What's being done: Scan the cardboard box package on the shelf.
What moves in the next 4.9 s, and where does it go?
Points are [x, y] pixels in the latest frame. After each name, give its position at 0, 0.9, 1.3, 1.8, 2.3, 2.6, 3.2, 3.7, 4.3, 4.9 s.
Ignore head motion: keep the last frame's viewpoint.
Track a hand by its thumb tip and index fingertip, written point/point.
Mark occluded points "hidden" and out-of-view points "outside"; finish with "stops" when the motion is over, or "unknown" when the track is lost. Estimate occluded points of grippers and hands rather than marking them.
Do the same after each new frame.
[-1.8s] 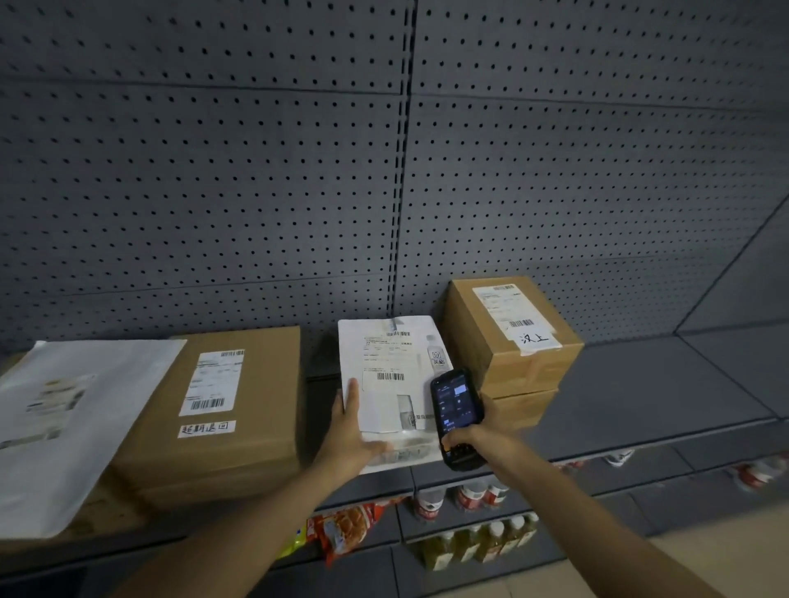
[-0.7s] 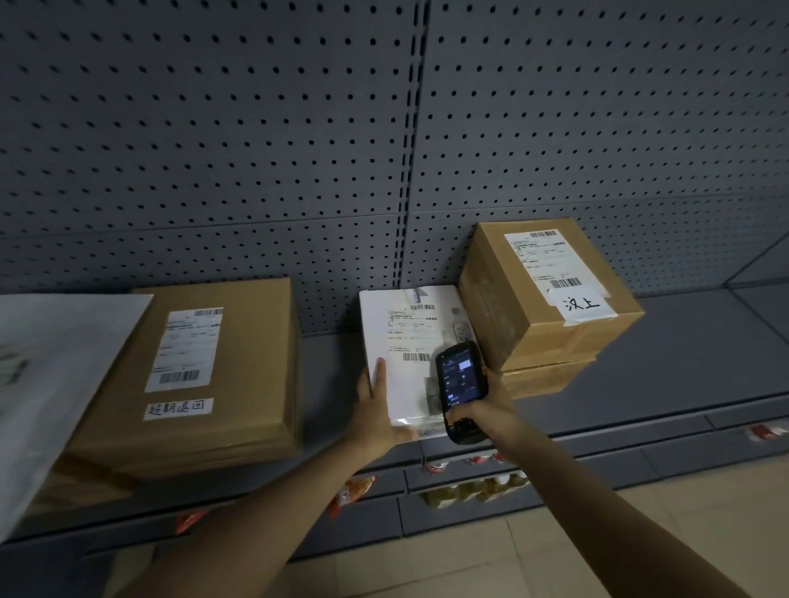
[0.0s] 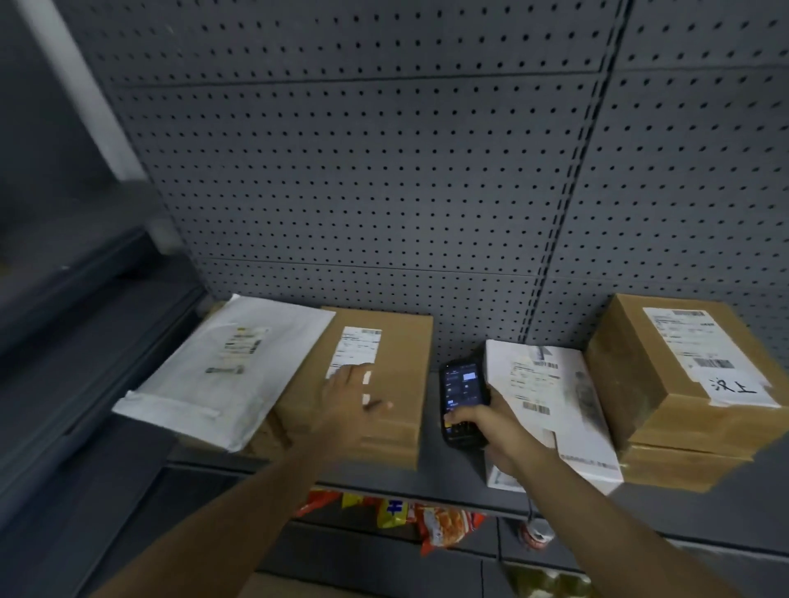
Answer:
black handheld barcode scanner: [464, 402] [416, 403] [436, 426] [458, 435] [510, 524] outside outside outside [477, 588] [611, 495]
flat brown box with labels: [360, 376] [363, 378] [377, 393] [390, 388] [408, 376] [420, 362] [410, 374] [404, 379] [431, 412] [534, 389]
left hand: [391, 401]/[369, 362] [331, 422]/[310, 371] [334, 469]/[321, 391] [345, 460]/[320, 379] [363, 492]/[312, 406] [369, 505]/[314, 423] [355, 513]/[304, 435] [350, 512]/[295, 439] [378, 514]/[340, 418] [494, 460]/[467, 373]
right hand: [444, 423]/[451, 388] [393, 422]/[409, 385] [410, 452]/[434, 401] [432, 463]/[451, 411] [468, 570]/[502, 441] outside/[460, 539] outside/[396, 588] outside/[387, 577] outside/[470, 516] [581, 521]/[603, 447]

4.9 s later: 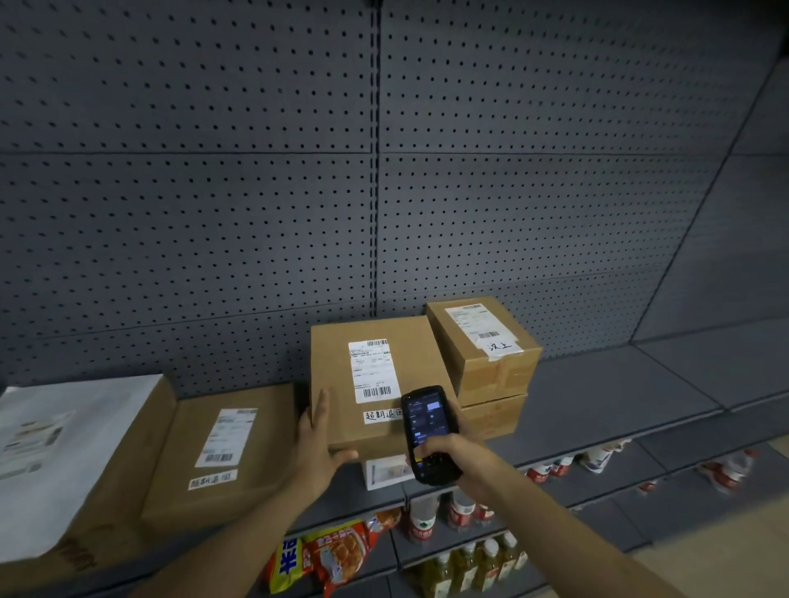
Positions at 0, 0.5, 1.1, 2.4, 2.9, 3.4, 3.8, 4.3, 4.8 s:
black handheld barcode scanner: [432, 434] [435, 409] [430, 396] [271, 458] [294, 472] [299, 483] [302, 489] [303, 564] outside
flat brown box with labels: [377, 385] [385, 387] [387, 389] [412, 378] stops
flat brown box with labels: [226, 454] [226, 454] [226, 454] [238, 456] [253, 469] [258, 476] [254, 473] [232, 421] [235, 383]
left hand: [357, 452]/[321, 386] [374, 433]/[339, 377] [384, 432]/[347, 379] [213, 513]/[186, 469] [215, 536]/[194, 487] [219, 554]/[194, 469] [216, 561]/[167, 484] [215, 578]/[107, 513] [194, 587]/[77, 514]
right hand: [415, 459]/[423, 404] [422, 428]/[424, 385] [414, 412]/[422, 373] [249, 477]/[273, 437] [278, 500]/[300, 445] [290, 513]/[309, 448] [288, 522]/[312, 451] outside/[281, 507] outside

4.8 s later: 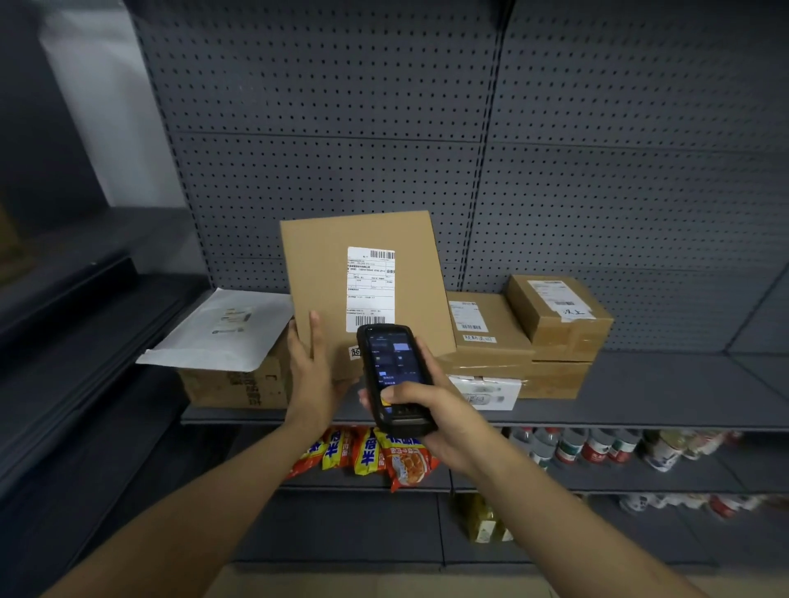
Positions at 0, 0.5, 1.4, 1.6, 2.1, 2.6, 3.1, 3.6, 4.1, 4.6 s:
black handheld barcode scanner: [397, 379] [395, 382] [414, 382] [424, 377] [379, 383] [365, 387] [370, 384] [464, 351] [540, 319] [544, 305]
flat brown box with labels: [366, 293] [373, 292] [380, 297] [377, 298] [373, 293] [360, 295] [359, 294] [389, 281] [456, 279] [472, 294]
left hand: [347, 382]/[311, 311] [349, 378]/[314, 308] [360, 380]/[317, 311] [357, 380]/[313, 309] [349, 377]/[307, 306] [333, 381]/[291, 310] [336, 377]/[288, 308] [373, 358]/[327, 287] [453, 329]/[415, 270] [471, 316]/[438, 274]
right hand: [380, 404]/[382, 339] [377, 405]/[378, 342] [391, 408]/[409, 344] [402, 400]/[414, 346] [359, 408]/[365, 346] [344, 414]/[351, 350] [343, 417]/[380, 346] [442, 373]/[470, 317] [519, 333]/[535, 296] [526, 314]/[539, 289]

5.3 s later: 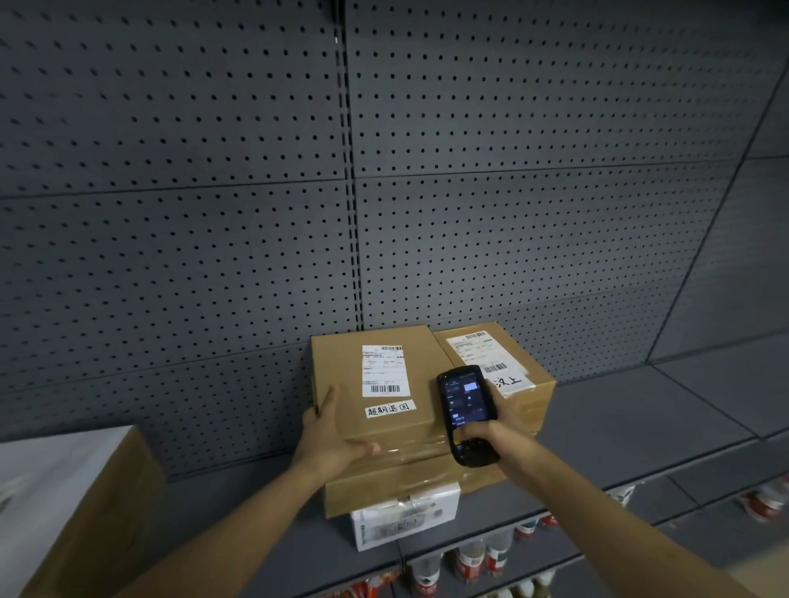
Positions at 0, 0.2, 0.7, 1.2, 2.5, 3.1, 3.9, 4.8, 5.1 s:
black handheld barcode scanner: [470, 415] [468, 414] [366, 395] [122, 494] outside outside outside outside outside
flat brown box with labels: [382, 392] [381, 392] [398, 388] stops
white padded mailer: [37, 499] [37, 499] [37, 499] outside [34, 541] [19, 449] outside outside outside
left hand: [383, 447]/[332, 380] [385, 449]/[331, 380] [313, 478]/[258, 408] [20, 546]/outside outside outside outside outside outside
right hand: [452, 440]/[461, 389] [450, 440]/[459, 384] [339, 427]/[370, 358] [78, 536]/[137, 449] outside/[24, 529] outside outside outside outside

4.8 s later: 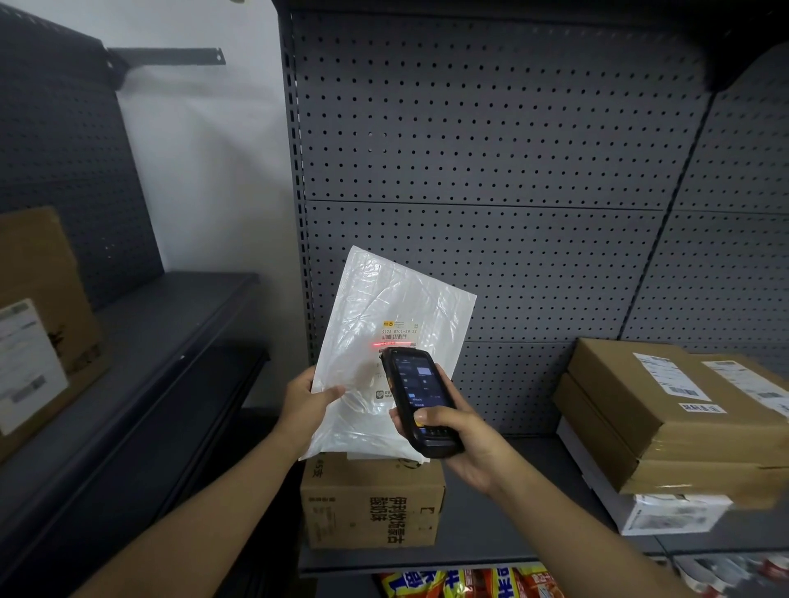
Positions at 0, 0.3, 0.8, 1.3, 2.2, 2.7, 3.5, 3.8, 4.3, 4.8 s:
black handheld barcode scanner: [422, 402] [427, 402] [422, 409] [429, 408] [676, 414] outside outside [769, 400] [581, 389] [440, 426]
white padded mailer: [388, 354] [388, 355] [384, 357] [389, 356] [597, 311] [694, 353] [691, 383] [698, 387] [708, 394] [708, 394]
left hand: [348, 387]/[343, 368] [345, 389]/[341, 369] [341, 391]/[336, 373] [343, 389]/[341, 370] [545, 343]/[538, 326] [673, 366]/[659, 353] [668, 397]/[617, 381] [680, 384]/[626, 388] [511, 392]/[484, 390] [368, 424]/[361, 412]
right hand: [411, 426]/[402, 368] [416, 426]/[408, 366] [411, 432]/[404, 373] [412, 439]/[414, 372] [656, 439]/[647, 400] [780, 442]/[778, 404] [778, 426]/[782, 400] [753, 411]/[748, 381] [569, 404]/[565, 373] [424, 438]/[431, 414]

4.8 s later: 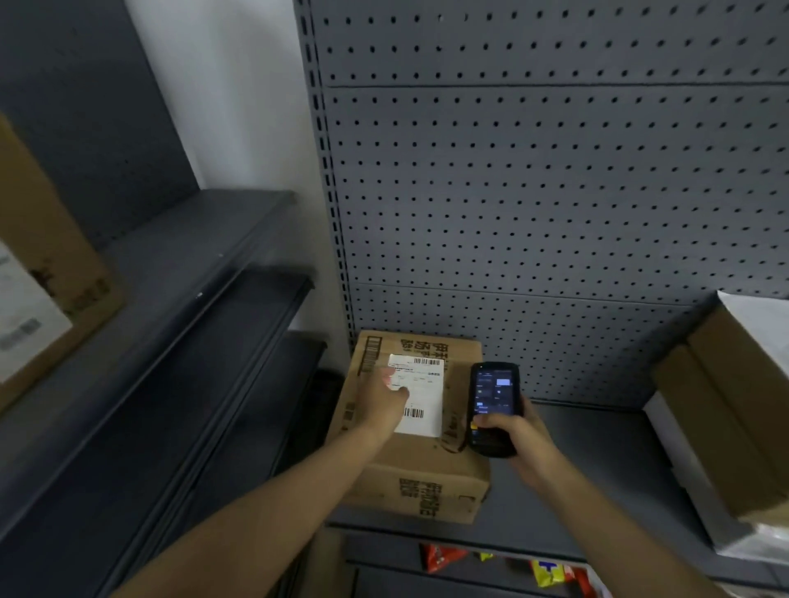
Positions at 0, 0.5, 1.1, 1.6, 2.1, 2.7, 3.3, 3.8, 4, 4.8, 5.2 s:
black handheld barcode scanner: [494, 408] [491, 419] [708, 531] [752, 597] outside outside outside outside outside [772, 592] [760, 532]
cardboard carton with black print: [409, 419] [420, 417] [597, 500] [639, 561] outside [646, 584] [647, 585] [649, 587] [649, 580] [636, 495] [648, 452]
left hand: [403, 392]/[396, 374] [390, 403]/[389, 391] [577, 556]/[520, 453] outside/[542, 504] outside/[540, 529] outside/[549, 548] outside/[552, 548] outside/[554, 550] outside/[557, 538] [613, 577]/[542, 440] [622, 512]/[563, 412]
right hand: [471, 423]/[484, 389] [467, 437]/[482, 401] [687, 574]/[696, 483] outside/[723, 543] outside outside outside outside outside outside/[759, 533] [736, 564]/[758, 487]

